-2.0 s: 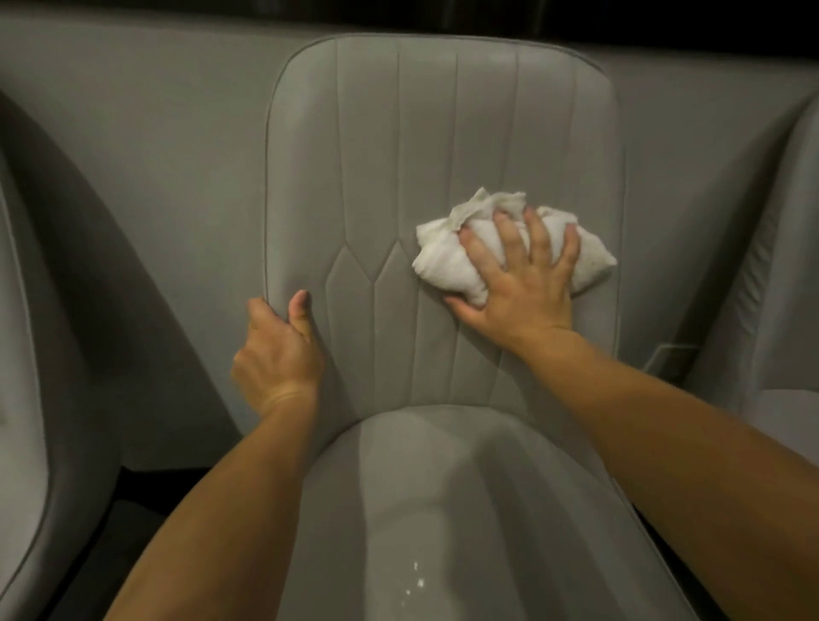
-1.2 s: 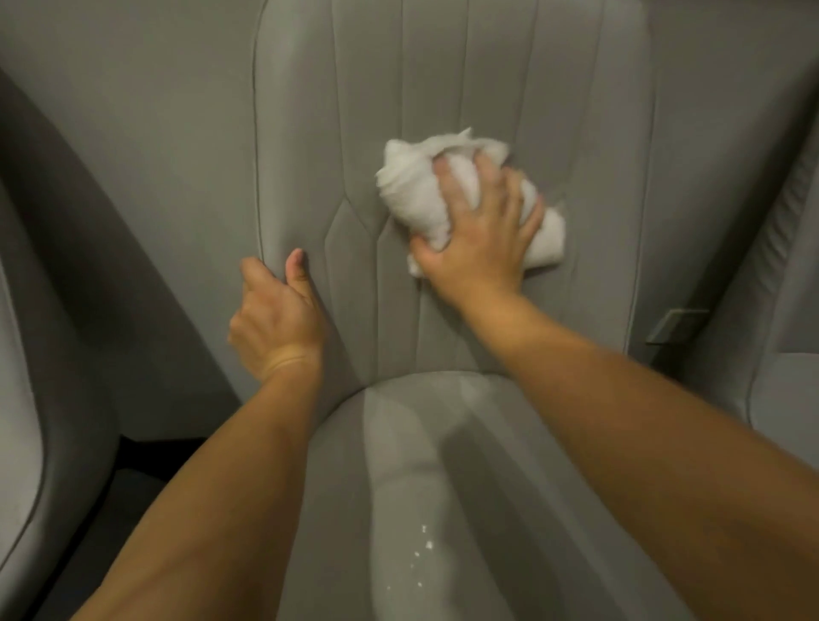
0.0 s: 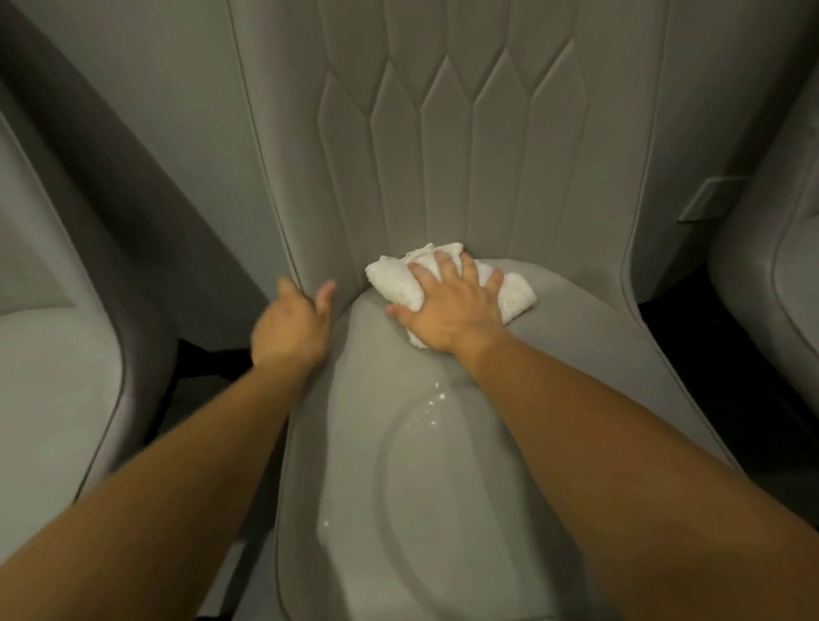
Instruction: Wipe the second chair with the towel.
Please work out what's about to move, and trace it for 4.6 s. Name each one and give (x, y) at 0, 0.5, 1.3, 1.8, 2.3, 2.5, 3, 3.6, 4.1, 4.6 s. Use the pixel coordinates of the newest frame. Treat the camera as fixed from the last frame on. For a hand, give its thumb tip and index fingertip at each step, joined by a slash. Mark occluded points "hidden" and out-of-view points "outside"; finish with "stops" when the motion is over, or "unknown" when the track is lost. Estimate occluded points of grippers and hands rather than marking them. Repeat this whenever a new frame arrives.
white towel: (445, 288) (438, 305) (426, 320) (423, 392) (425, 374) (406, 311) (499, 277) (620, 478) (523, 353) (656, 464)
left hand: (327, 282)/(297, 301) (318, 347)/(307, 369) (316, 399)/(301, 389) (310, 405)/(300, 397) (316, 403)/(301, 401) (316, 402)/(291, 403) (316, 366)/(295, 390) stops
right hand: (390, 303)/(412, 264) (384, 329)/(402, 290) (368, 320)/(395, 300) (360, 431)/(373, 374) (368, 395)/(379, 347) (356, 322)/(370, 292) (472, 286)/(487, 262) (573, 512)/(590, 438) (460, 365)/(484, 330) (613, 488)/(617, 415)

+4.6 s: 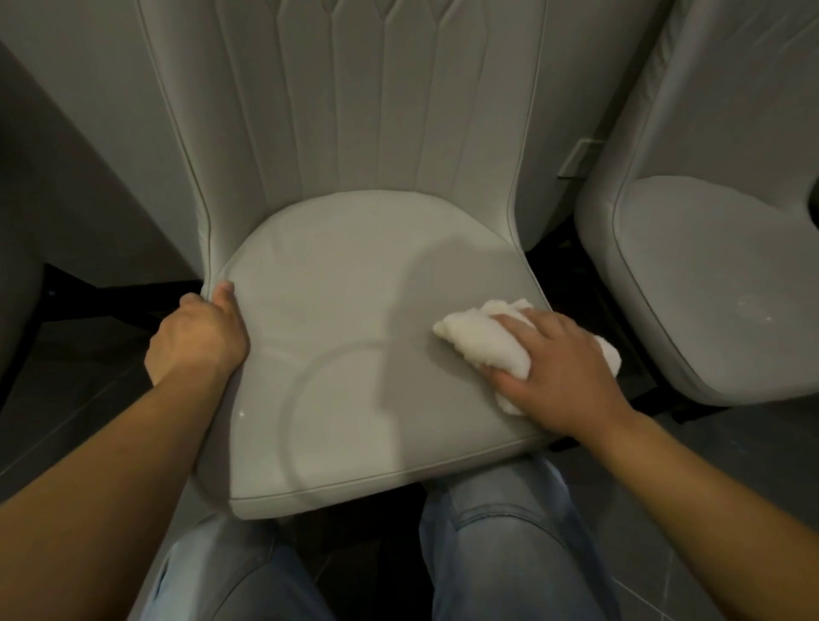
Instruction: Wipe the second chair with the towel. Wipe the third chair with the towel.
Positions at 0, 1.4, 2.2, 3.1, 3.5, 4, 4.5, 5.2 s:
white towel: (518, 348) (281, 280) (229, 287) (227, 308) (238, 297) (381, 302) (619, 214) hidden
left hand: (223, 280)/(196, 310) outside outside outside outside (233, 340)/(217, 278) (20, 407)/(10, 234) unknown
right hand: (487, 367)/(495, 316) (216, 298)/(240, 261) (167, 316)/(183, 277) (168, 340)/(183, 292) (191, 330)/(203, 288) (341, 322)/(350, 291) (526, 222)/(555, 209) unknown

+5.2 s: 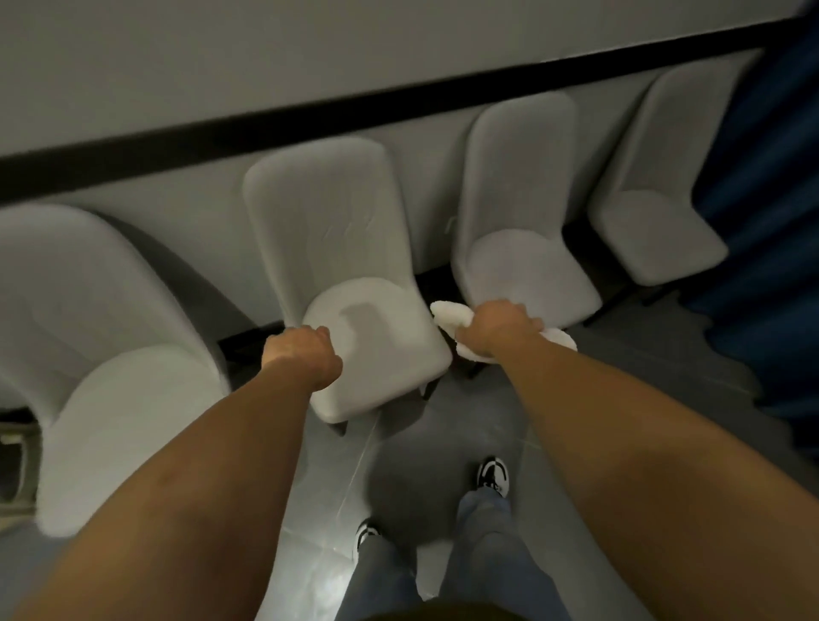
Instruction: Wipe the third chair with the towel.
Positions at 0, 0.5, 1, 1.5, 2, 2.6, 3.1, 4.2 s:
white towel: (493, 333) (638, 295) (664, 224) (639, 216) (603, 230) (529, 239) (496, 239) (524, 289)
left hand: (330, 354)/(317, 342) (479, 285)/(460, 271) (601, 226)/(574, 208) (554, 246)/(527, 240) (545, 271)/(517, 266) (510, 280)/(482, 275) (470, 263)/(450, 272) (469, 260)/(455, 271)
right hand: (456, 331)/(481, 325) (607, 289)/(627, 288) (648, 221)/(649, 227) (621, 215)/(624, 219) (590, 228)/(589, 234) (520, 246)/(516, 240) (481, 246)/(482, 235) (517, 306)/(504, 288)

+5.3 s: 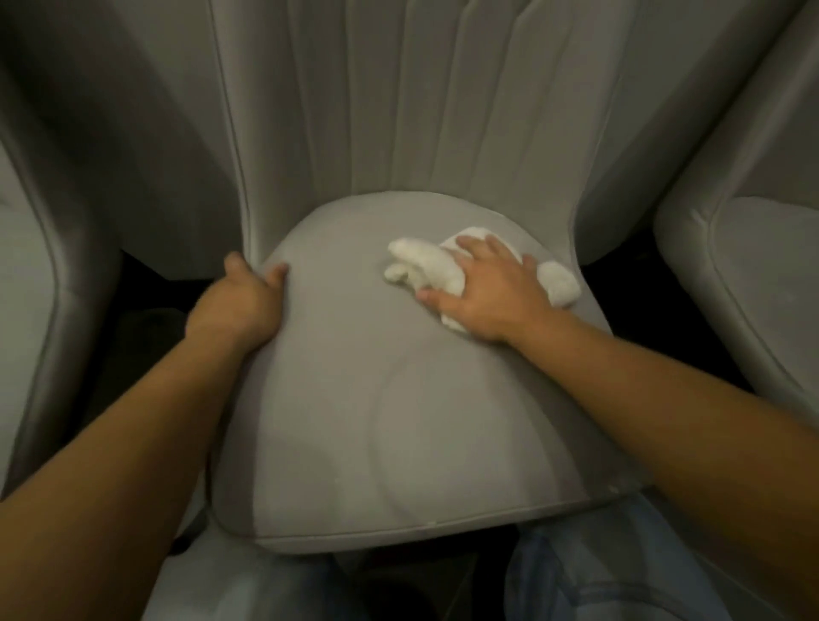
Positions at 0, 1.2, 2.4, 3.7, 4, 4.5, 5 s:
white towel: (476, 274) (553, 335) (605, 448) (379, 213) (469, 213) (358, 215) (336, 247)
left hand: (278, 260)/(235, 270) (318, 305)/(240, 295) (322, 305)/(242, 296) (317, 303)/(249, 291) (316, 304)/(244, 292) (316, 304)/(252, 296) (318, 304)/(251, 287)
right hand: (419, 288)/(438, 248) (507, 353)/(514, 300) (579, 480)/(577, 402) (337, 230)/(357, 202) (432, 210)/(467, 205) (306, 217)/(339, 205) (276, 269)/(308, 238)

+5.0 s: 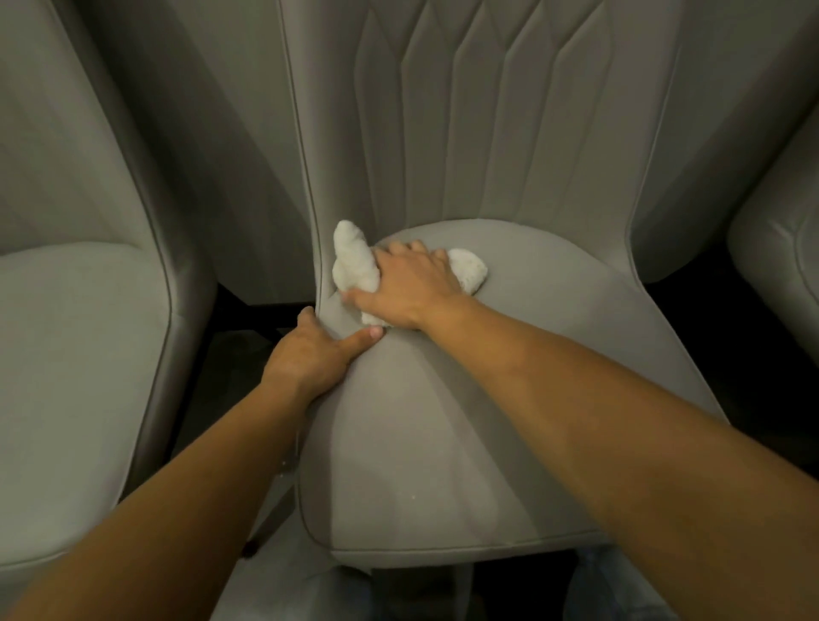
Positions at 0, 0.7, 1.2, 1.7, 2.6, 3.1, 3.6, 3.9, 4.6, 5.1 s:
white towel: (397, 273) (397, 279) (367, 315) (356, 325) (383, 336) (441, 273) outside (325, 41) outside outside
left hand: (381, 325)/(322, 310) (286, 59)/(232, 90) (348, 86)/(290, 100) (347, 90)/(293, 100) (341, 94)/(285, 91) (338, 114)/(272, 59) (358, 151)/(267, 94) (352, 153)/(285, 111) (357, 148)/(277, 105) (362, 147)/(279, 106)
right hand: (345, 294)/(371, 266) (339, 292)/(363, 257) (300, 346)/(316, 300) (285, 358)/(291, 314) (348, 386)/(338, 316) (427, 288)/(424, 249) (239, 24)/outside (278, 111)/(266, 9) outside outside

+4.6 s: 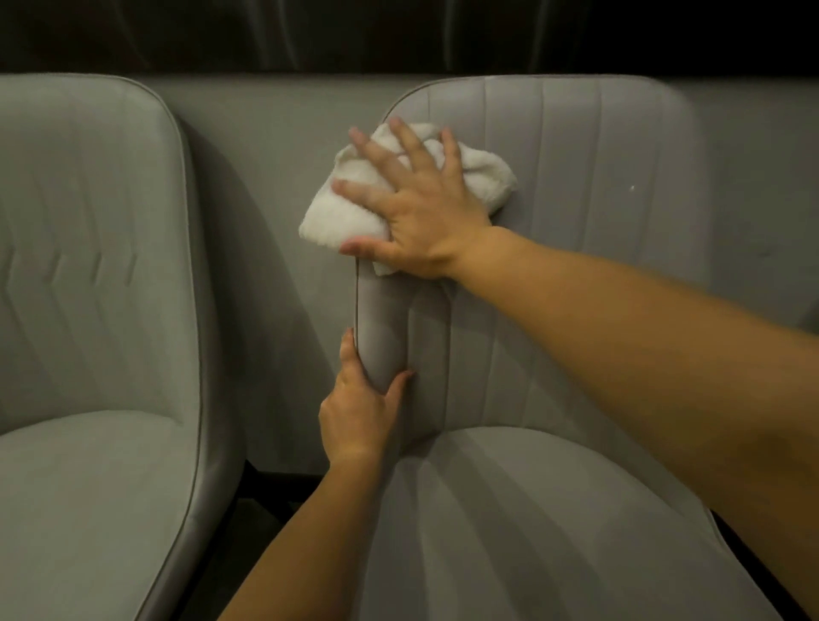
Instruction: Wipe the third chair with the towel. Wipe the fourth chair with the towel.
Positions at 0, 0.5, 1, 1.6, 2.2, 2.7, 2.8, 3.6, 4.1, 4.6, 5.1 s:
white towel: (403, 192) (492, 98) (399, 181) (620, 136) (476, 217) (519, 282) (463, 317) (530, 414) (496, 460) (605, 491) outside
left hand: (407, 365)/(341, 327) (411, 366)/(343, 328) (407, 366)/(343, 330) (408, 367)/(348, 335) (407, 367)/(345, 337) (407, 364)/(349, 334) (401, 360)/(349, 334) (378, 361)/(344, 338) (377, 358)/(344, 337) (344, 466)/(329, 476) outside/(630, 196)
right hand: (345, 242)/(339, 178) (439, 93)/(457, 55) (348, 220)/(350, 165) (565, 136)/(599, 88) (448, 251)/(443, 202) (478, 279)/(515, 257) (423, 317)/(458, 290) (486, 420)/(520, 380) (470, 489)/(473, 435) (575, 518)/(574, 478) unknown

